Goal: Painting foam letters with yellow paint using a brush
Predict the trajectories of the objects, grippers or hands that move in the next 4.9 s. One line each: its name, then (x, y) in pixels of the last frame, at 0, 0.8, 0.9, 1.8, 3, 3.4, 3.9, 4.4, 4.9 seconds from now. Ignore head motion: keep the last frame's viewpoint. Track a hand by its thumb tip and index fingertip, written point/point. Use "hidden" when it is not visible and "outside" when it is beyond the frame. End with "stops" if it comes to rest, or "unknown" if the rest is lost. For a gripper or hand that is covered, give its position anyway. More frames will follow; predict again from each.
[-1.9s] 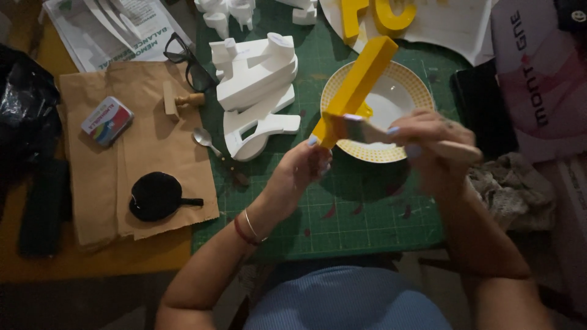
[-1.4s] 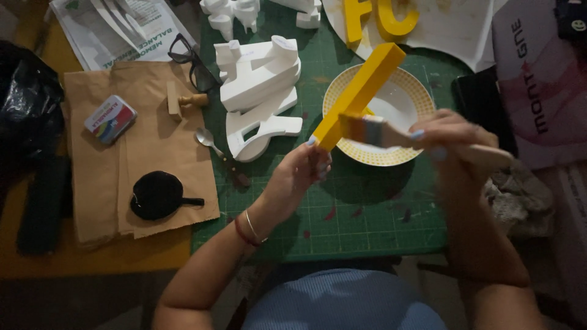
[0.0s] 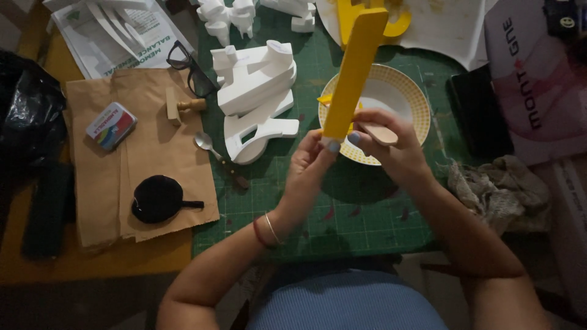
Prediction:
yellow foam letter I: (355, 75) (343, 95) (338, 105) (324, 134) (303, 122) (265, 103) (266, 104) (275, 109) (281, 110)
wooden-handled flat paintbrush: (367, 128) (378, 138) (378, 142) (374, 154) (381, 145) (391, 147) (388, 147) (380, 159) (392, 156)
left hand: (333, 146)/(340, 132) (316, 142)/(326, 132) (316, 144)/(328, 131) (322, 163)/(338, 148) (311, 148)/(317, 142) (279, 129)/(285, 119) (279, 123)/(282, 111) (276, 123)/(288, 114) (279, 123)/(293, 120)
right hand: (349, 135)/(352, 119) (362, 148)/(353, 139) (365, 155)/(356, 148) (364, 168)/(354, 164) (391, 160)/(369, 147) (418, 165)/(389, 160) (413, 171)/(387, 161) (398, 178)/(371, 172) (415, 162)/(388, 168)

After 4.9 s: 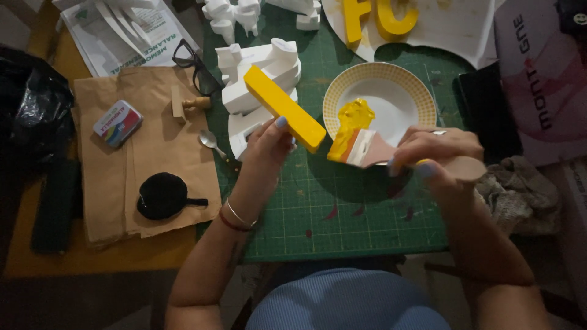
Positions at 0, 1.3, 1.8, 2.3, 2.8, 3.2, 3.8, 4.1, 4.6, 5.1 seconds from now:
yellow foam letter I: (284, 108) (292, 116) (308, 127) (297, 120) (300, 116) (303, 118) (315, 131) (291, 110) (321, 135) (323, 124)
wooden-handled flat paintbrush: (396, 156) (399, 146) (400, 124) (402, 122) (379, 144) (408, 142) (372, 135) (385, 163) (408, 138) (346, 176)
left hand: (282, 121)/(297, 119) (281, 123)/(299, 127) (292, 137)/(316, 134) (286, 129)/(302, 130) (298, 135)/(311, 125) (303, 139)/(313, 125) (312, 152)/(327, 139) (292, 133)/(302, 122) (327, 158)/(311, 144) (331, 156)/(310, 143)
right hand: (420, 162)/(393, 168) (434, 127)/(407, 136) (449, 111)/(415, 117) (441, 119)/(406, 113) (387, 156)/(373, 147) (429, 148)/(404, 145) (375, 148)/(364, 133) (390, 169)/(375, 166) (451, 168)/(417, 153) (341, 194)/(340, 184)

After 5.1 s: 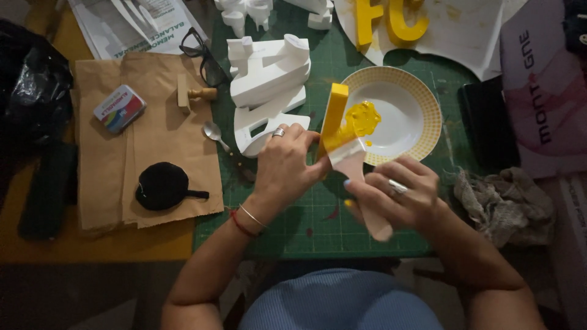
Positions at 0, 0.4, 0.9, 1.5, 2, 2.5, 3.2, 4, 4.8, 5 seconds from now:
yellow foam letter I: (332, 124) (333, 124) (341, 134) (344, 136) (324, 126) (319, 121) (334, 135) (302, 105) (322, 124) (323, 124)
wooden-handled flat paintbrush: (356, 176) (357, 172) (388, 159) (455, 102) (458, 86) (417, 111) (398, 119) (405, 152) (357, 128) (378, 132)
left hand: (340, 156)/(317, 142) (338, 159)/(316, 140) (340, 165)/(323, 141) (334, 163)/(324, 141) (318, 148)/(334, 136) (307, 140)/(328, 139) (327, 153)/(341, 149) (296, 120)/(314, 124) (312, 139)/(327, 131) (315, 139)/(329, 131)
right hand: (350, 194)/(350, 184) (351, 185)/(350, 177) (399, 173)/(386, 162) (484, 102)/(480, 100) (488, 92)/(489, 85) (431, 136)/(425, 114) (391, 149)/(397, 120) (427, 165)/(413, 158) (356, 140)/(351, 128) (380, 140)/(371, 131)

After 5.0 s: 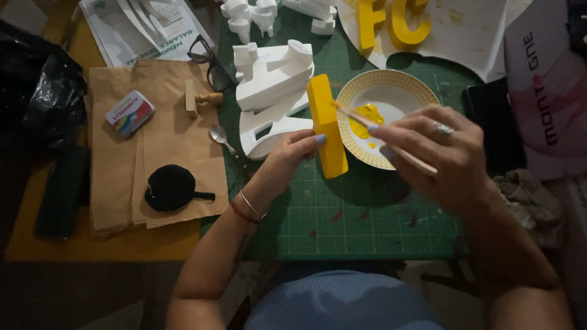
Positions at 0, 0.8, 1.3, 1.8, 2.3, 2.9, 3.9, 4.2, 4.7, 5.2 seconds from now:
yellow foam letter I: (327, 126) (309, 111) (305, 107) (301, 103) (301, 104) (318, 119) (344, 186) (345, 196) (355, 213) hidden
wooden-handled flat paintbrush: (381, 134) (361, 152) (374, 163) (366, 199) (400, 157) (395, 143) (387, 147) stops
left hand: (319, 141)/(333, 133) (303, 127)/(314, 129) (299, 123)/(313, 121) (297, 116)/(307, 114) (300, 122)/(310, 110) (311, 130)/(320, 127) (328, 196)/(343, 198) (328, 203)/(345, 207) (333, 216)/(349, 222) (330, 143)/(348, 146)
right hand: (383, 141)/(373, 132) (360, 167)/(356, 155) (379, 174)/(371, 171) (372, 211)/(362, 206) (417, 164)/(405, 161) (400, 163)/(393, 154) (393, 143)/(371, 115) (394, 156)/(372, 142) (411, 175)/(384, 164) (541, 10)/outside

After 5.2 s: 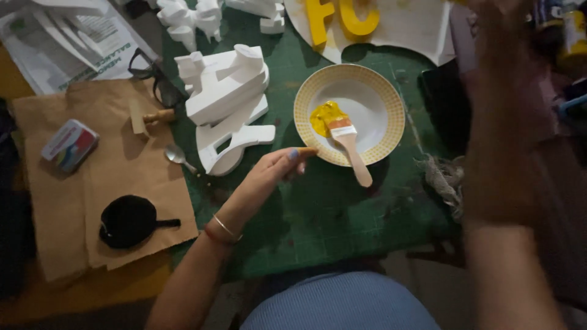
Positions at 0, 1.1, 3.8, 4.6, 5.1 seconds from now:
wooden-handled flat paintbrush: (349, 147) (349, 147) outside outside hidden
left hand: (293, 153)/(313, 152) (299, 156)/(315, 148) (431, 69)/(417, 45) (421, 67)/(383, 63) (362, 160)/(350, 117)
right hand: outside (400, 112)/(386, 96) outside outside unknown

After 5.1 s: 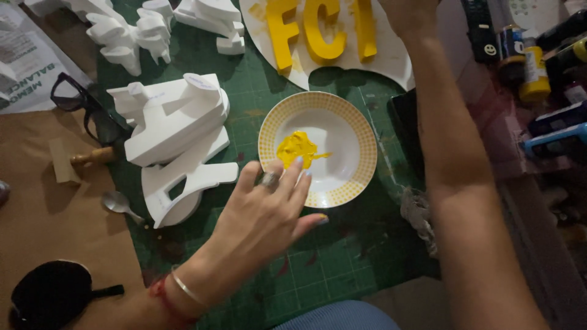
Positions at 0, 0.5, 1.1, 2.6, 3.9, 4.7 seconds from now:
wooden-handled flat paintbrush: hidden hidden (400, 54) (363, 109) (330, 141) (333, 144)
left hand: (322, 220)/(307, 172) (298, 231)/(284, 185) (290, 235)/(275, 191) (248, 251)/(235, 215) (176, 195)/(150, 191) (119, 104)/(108, 82)

